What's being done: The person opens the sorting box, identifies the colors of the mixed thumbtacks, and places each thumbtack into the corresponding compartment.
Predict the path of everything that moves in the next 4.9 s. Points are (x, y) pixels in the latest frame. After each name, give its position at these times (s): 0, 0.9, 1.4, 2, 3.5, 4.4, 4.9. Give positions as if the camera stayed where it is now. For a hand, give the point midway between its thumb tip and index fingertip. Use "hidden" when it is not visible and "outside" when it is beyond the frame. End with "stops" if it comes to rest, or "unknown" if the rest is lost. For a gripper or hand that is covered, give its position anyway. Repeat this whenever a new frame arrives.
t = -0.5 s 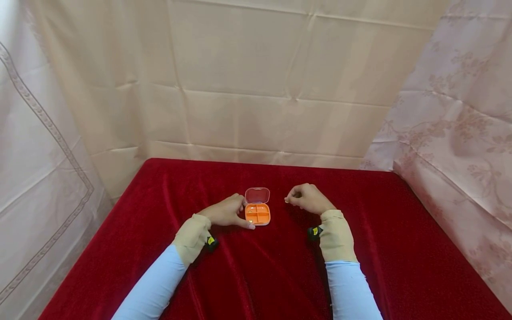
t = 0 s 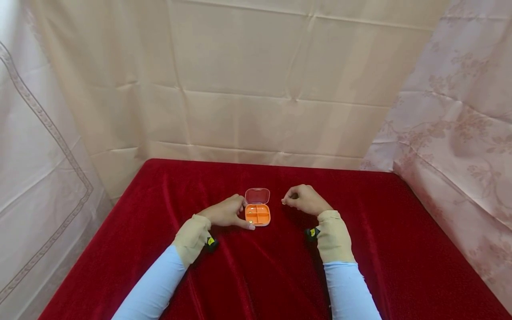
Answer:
pale yellow thumbtack: (283, 202) (278, 203) (275, 203) (271, 205) (264, 206) (261, 208) (263, 210)
right hand: (285, 202) (279, 204) (277, 205) (273, 206) (265, 208) stops

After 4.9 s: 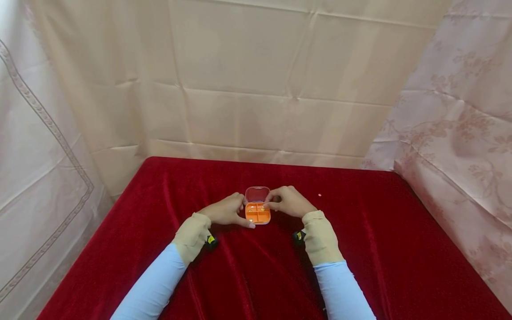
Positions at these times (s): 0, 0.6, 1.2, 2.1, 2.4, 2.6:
right hand: (266, 206) (276, 200) (285, 195) (309, 187) stops

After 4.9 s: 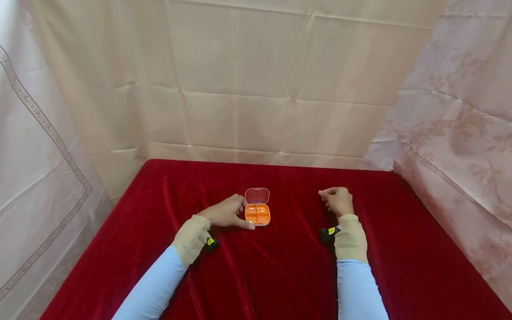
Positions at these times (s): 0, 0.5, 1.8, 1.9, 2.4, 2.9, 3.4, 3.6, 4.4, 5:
pink thumbtack: (320, 193) (323, 189) (319, 188) (319, 188) (317, 189) (313, 189) (308, 190) (306, 190) (302, 191) (299, 192)
right hand: (321, 193) (320, 190) (318, 189) (318, 189) (317, 191) (313, 191) (309, 191) (307, 191) (303, 193) (300, 193)

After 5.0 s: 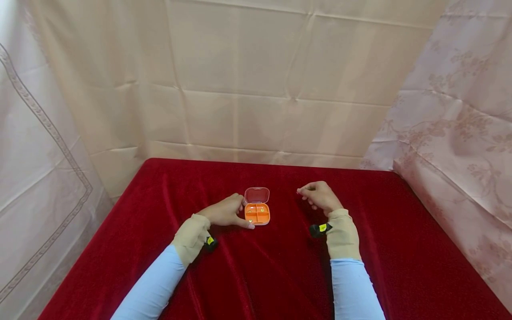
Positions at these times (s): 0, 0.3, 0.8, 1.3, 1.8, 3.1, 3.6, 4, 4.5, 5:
pink thumbtack: (298, 191) (296, 192) (294, 193) (291, 194) (289, 194) (282, 198) (280, 199) (279, 199) (278, 200) (275, 202)
right hand: (300, 193) (297, 194) (296, 194) (293, 195) (290, 197) (284, 200) (282, 200) (281, 200) (279, 202) (277, 204)

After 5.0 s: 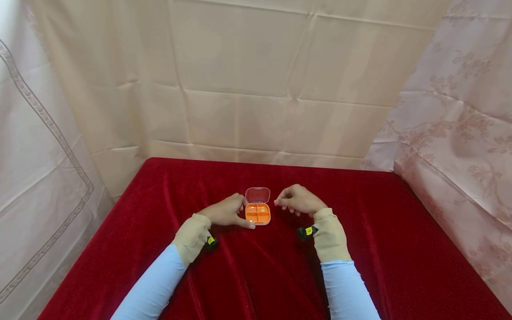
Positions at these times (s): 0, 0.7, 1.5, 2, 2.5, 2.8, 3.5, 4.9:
pink thumbtack: (275, 202) (272, 205) (268, 207) (266, 209) (263, 213) (263, 215) (261, 218) hidden
right hand: (277, 204) (273, 206) (270, 210) (268, 211) (266, 214) (266, 215) (270, 201) (260, 215)

